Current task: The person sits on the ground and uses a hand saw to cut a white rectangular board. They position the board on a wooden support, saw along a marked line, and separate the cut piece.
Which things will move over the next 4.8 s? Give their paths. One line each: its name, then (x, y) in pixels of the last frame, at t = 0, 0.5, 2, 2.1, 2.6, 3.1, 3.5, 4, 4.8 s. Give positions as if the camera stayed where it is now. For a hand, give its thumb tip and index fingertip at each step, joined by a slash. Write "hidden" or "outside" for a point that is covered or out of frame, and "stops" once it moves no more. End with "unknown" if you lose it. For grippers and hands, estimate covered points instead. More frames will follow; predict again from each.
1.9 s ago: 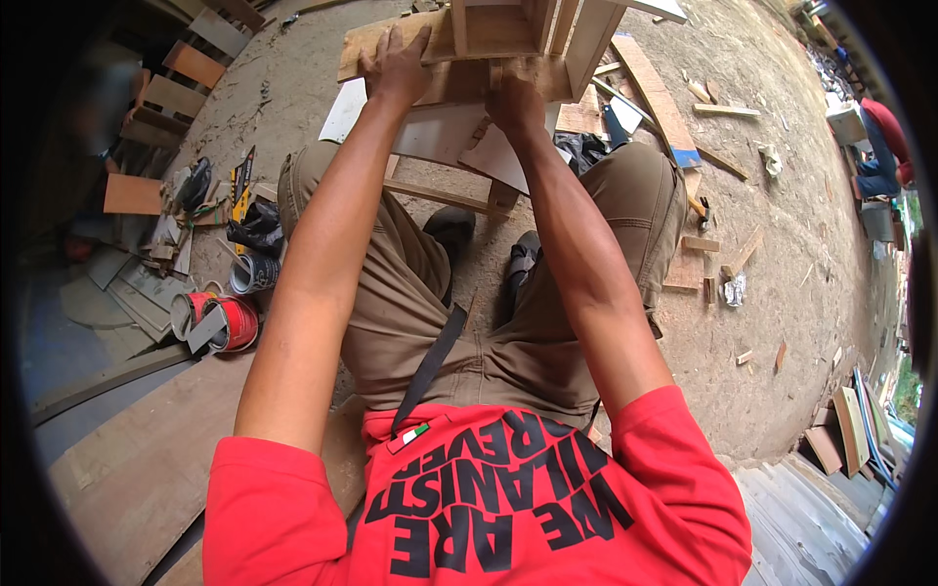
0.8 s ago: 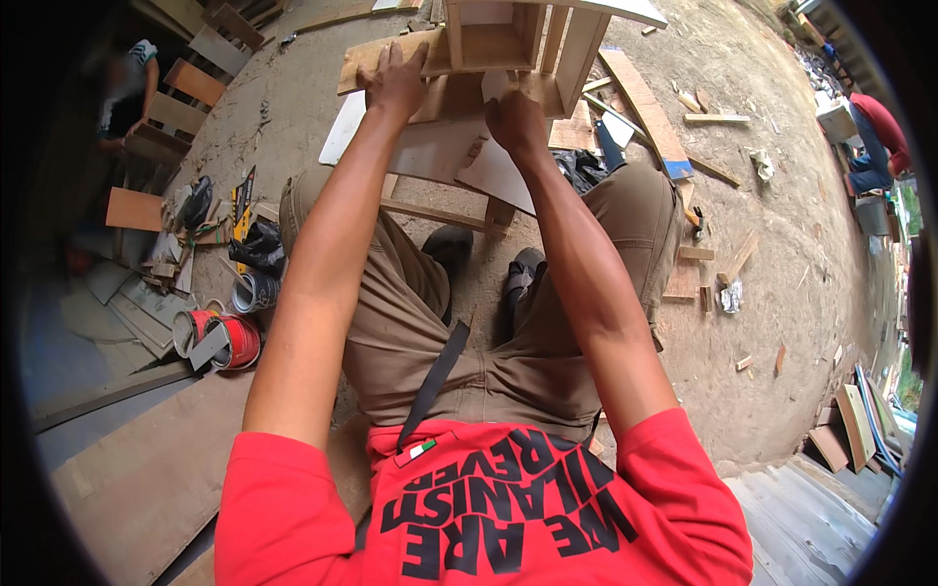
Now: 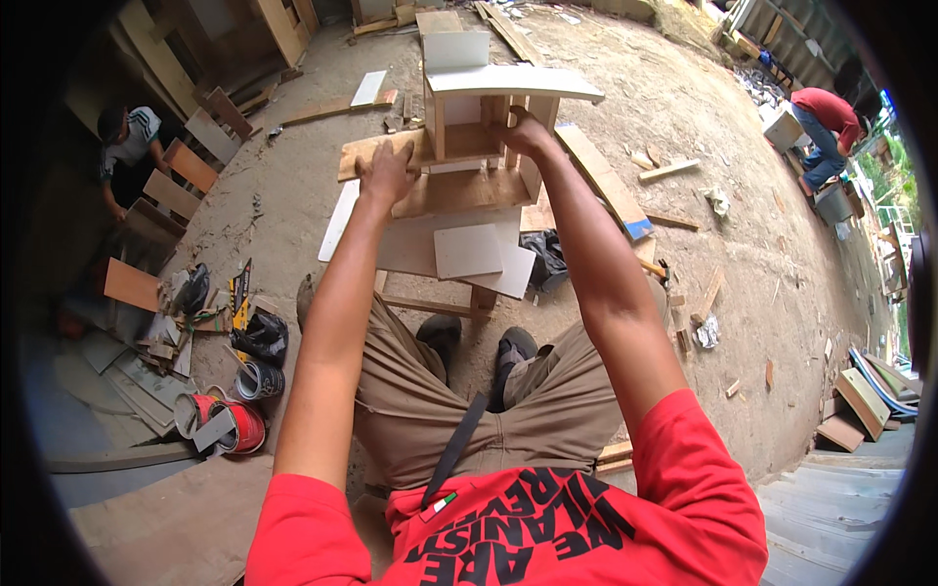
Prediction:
small wooden shelf unit: (476, 135) (532, 101) (761, 421) (762, 428) (756, 455) (754, 464) (757, 462) stops
left hand: (412, 174)/(409, 143) (380, 143)/(359, 129) (503, 157)/(515, 147) (503, 142)/(513, 132) (511, 137)/(517, 126) (741, 279)/(748, 272) (770, 385)/(775, 375) (754, 381)/(760, 374) (757, 244)/(759, 235)
right hand: (486, 124)/(510, 114) (563, 76)/(566, 91) (771, 433)/(767, 435) (765, 441)/(762, 445) (766, 458)/(757, 459) (759, 464)/(748, 470) (763, 453)/(751, 468) (730, 453)/(736, 449) (754, 344)/(788, 346)

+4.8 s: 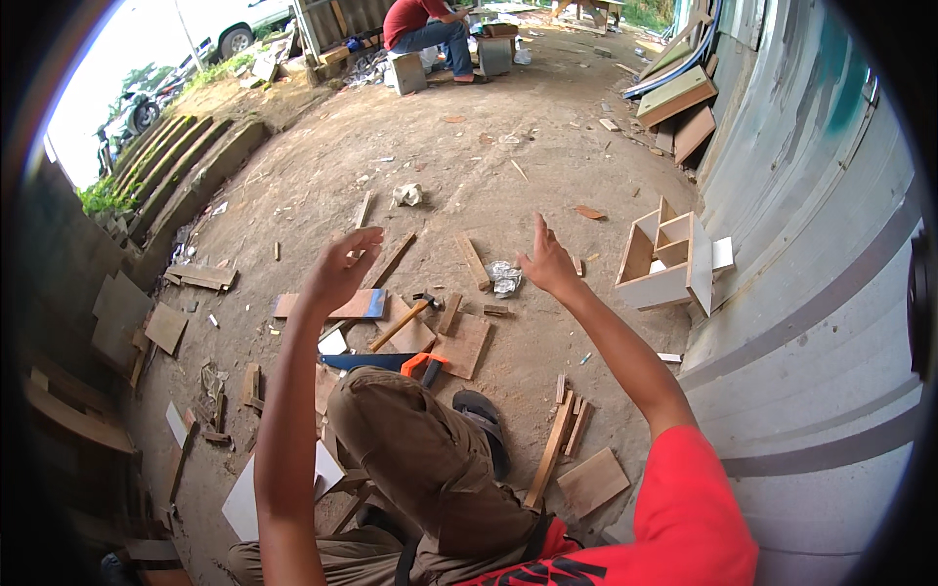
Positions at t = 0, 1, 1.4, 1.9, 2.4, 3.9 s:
small white panel: hidden (289, 494) (293, 474) (353, 395) (454, 351) hidden
small white panel with chipped edge: hidden (287, 508) (291, 484) (339, 408) (441, 360) hidden
left hand: (377, 248)/(380, 232) (317, 479)/(290, 467) (336, 480)/(294, 453) (342, 438)/(307, 412) (348, 427)/(323, 406) (324, 450)/(294, 435)
right hand: (518, 254)/(541, 211) (342, 497)/(291, 461) (345, 473)/(302, 454) (397, 403)/(380, 368) (455, 362)/(447, 338) (385, 323)/(378, 292)

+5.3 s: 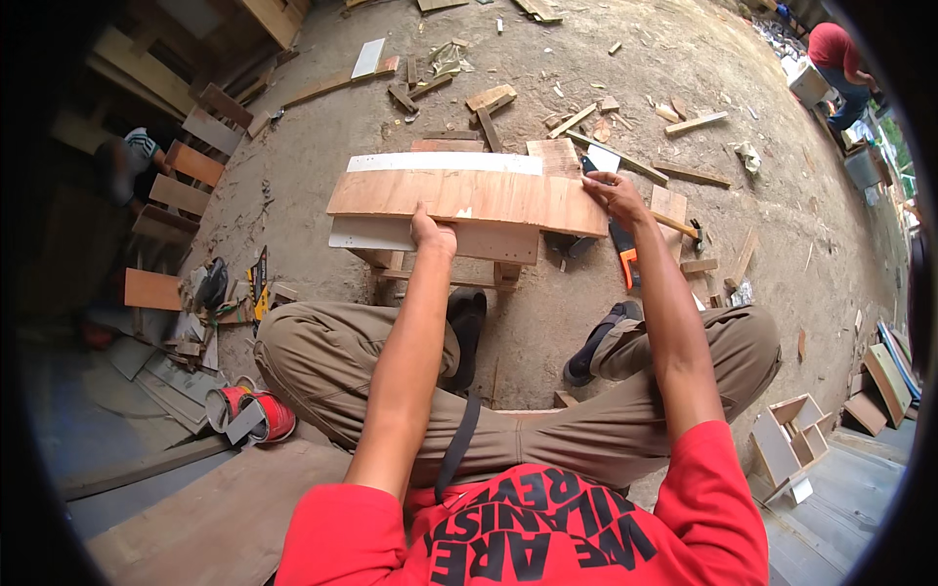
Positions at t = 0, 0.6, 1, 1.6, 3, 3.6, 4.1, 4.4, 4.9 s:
long plywood plank with blue end: (466, 198) (492, 197) (502, 199) (532, 201) (475, 239) (474, 238) (481, 237) (479, 236) (462, 240)
small white panel: hidden (693, 303) (693, 303) (697, 308) (595, 171) (601, 173) (609, 170) (612, 171) (583, 197)
left hand: (415, 199)/(425, 196) (522, 223)/(505, 186) (593, 226)/(585, 183) (602, 240)/(601, 189) (562, 223)/(541, 187) (557, 215)/(541, 188) (555, 205)/(542, 190) (553, 200)/(541, 189) (540, 187)/(533, 182)
right hand: (585, 180)/(584, 177) (598, 188)/(617, 190) (700, 255)/(715, 261) (665, 318)/(688, 291) (608, 168)/(606, 178) (613, 182)/(614, 189) (614, 181)/(615, 191) (610, 183)/(609, 188) (583, 227)/(601, 186)

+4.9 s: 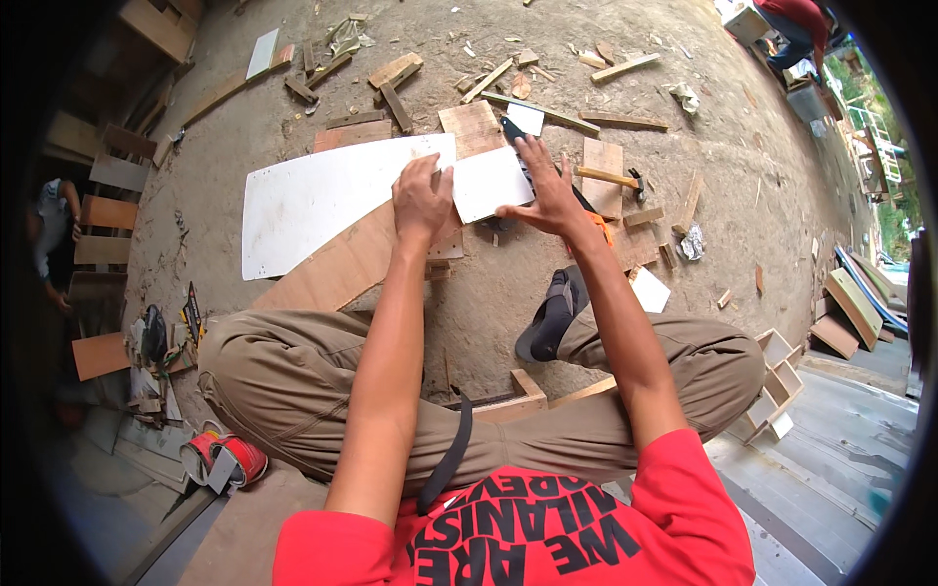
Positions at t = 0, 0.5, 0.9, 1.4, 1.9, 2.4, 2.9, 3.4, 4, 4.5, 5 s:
long plywood plank with blue end: (363, 249) (366, 246) (362, 248) (362, 248) (362, 248) (362, 248) (362, 248) (362, 248) (355, 258) (339, 258) (378, 229)
small white panel: (491, 183) (482, 177) (481, 178) (481, 176) (487, 176) (467, 175) (456, 182) (474, 178) (480, 184) (468, 196) (530, 214)
small white panel with chipped edge: (649, 290) (649, 290) (649, 290) (649, 290) (649, 290) (649, 290) (643, 293) (692, 214) (519, 147) (488, 154) (566, 174)
left hand: (441, 164)/(433, 159) (441, 169)/(435, 167) (440, 167)/(433, 166) (444, 166)/(437, 165) (444, 164)/(435, 164) (434, 164)/(427, 163) (425, 168)/(416, 168) (428, 165)/(423, 165) (482, 238)/(431, 154) (463, 233)/(427, 168) (494, 239)/(488, 167)
right hand: (498, 200)/(513, 149) (535, 160)/(513, 179) (522, 170)/(509, 181) (521, 175)/(515, 174) (523, 172)/(516, 178) (642, 219)/(628, 228) (627, 285)/(616, 313) (677, 217)/(672, 243) (539, 149)/(536, 158) (478, 184)/(511, 158) (551, 196)/(562, 169)

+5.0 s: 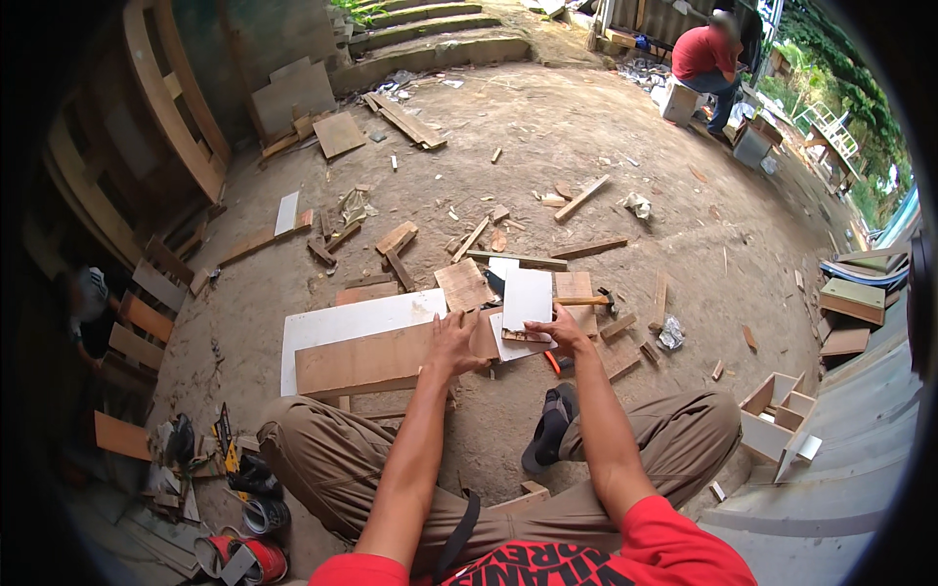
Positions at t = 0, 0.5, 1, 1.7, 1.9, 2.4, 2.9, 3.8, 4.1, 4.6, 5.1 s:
long plywood plank with blue end: (393, 356) (464, 301) (467, 317) stops
small white panel: (511, 343) (565, 312) (571, 329) (491, 339) (474, 341) (446, 335) (451, 311) (438, 294) (455, 272) stops
small white panel with chipped edge: (528, 303) (604, 294) (609, 323) (500, 293) (470, 293) (447, 303) (453, 302) (441, 287) (456, 265) stops
left hand: (487, 368)/(475, 311) (518, 335)/(516, 284) (465, 335)/(447, 309) (464, 293)/(483, 292) (435, 287)/(476, 281) (406, 280)/(454, 281) (453, 287)/(454, 271) (439, 292)/(442, 246) (473, 311)/(452, 213) stops
right hand: (526, 325)/(535, 303) (590, 309)/(597, 302) (589, 323)/(598, 321) (520, 307)/(524, 287) (493, 303)/(496, 283) (443, 331)/(465, 295) (463, 297)/(460, 304) (451, 351)/(468, 261) (452, 341)/(483, 247) stops

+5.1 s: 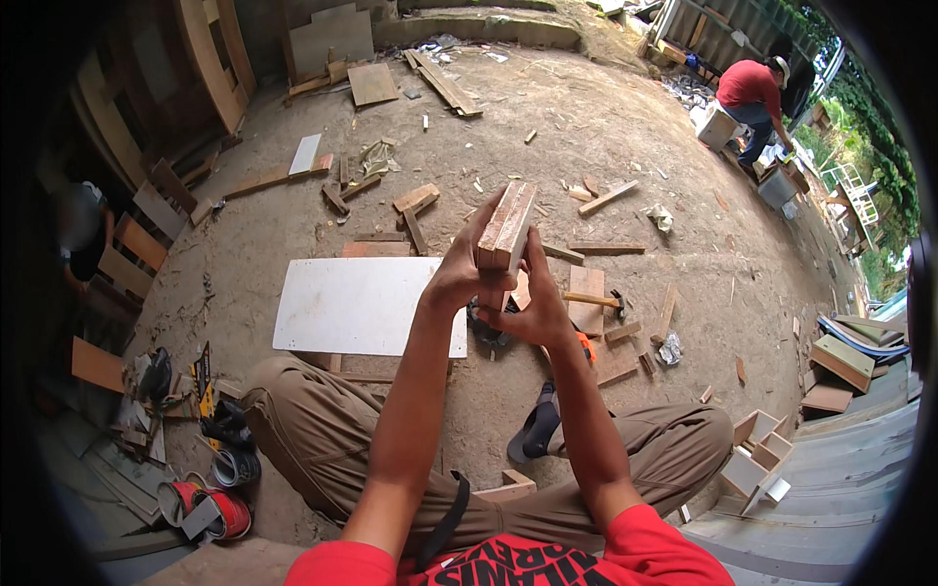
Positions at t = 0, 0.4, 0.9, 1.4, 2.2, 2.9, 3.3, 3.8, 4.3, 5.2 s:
small white panel: (495, 246) (490, 247) (485, 249) (465, 247) (453, 248) (503, 240) (500, 259) (510, 251) stops
small white panel with chipped edge: (511, 240) (508, 244) (503, 246) (483, 241) (470, 241) (479, 259) (485, 269) (495, 244) stops
left hand: (514, 284)/(506, 190) (505, 269)/(495, 195) (506, 261)/(496, 200) (463, 226)/(480, 215) (444, 202)/(456, 209) (430, 212)/(474, 206) (464, 240)/(508, 197) (529, 256)/(500, 185) (529, 268)/(502, 187) (529, 283)/(504, 182)
right hand: (480, 313)/(528, 224) (484, 316)/(524, 225) (483, 317)/(522, 223) (474, 307)/(500, 233) (476, 290)/(487, 246) (545, 249)/(526, 241) (544, 255)/(508, 247) (533, 296)/(541, 234) (509, 304)/(534, 246) unknown

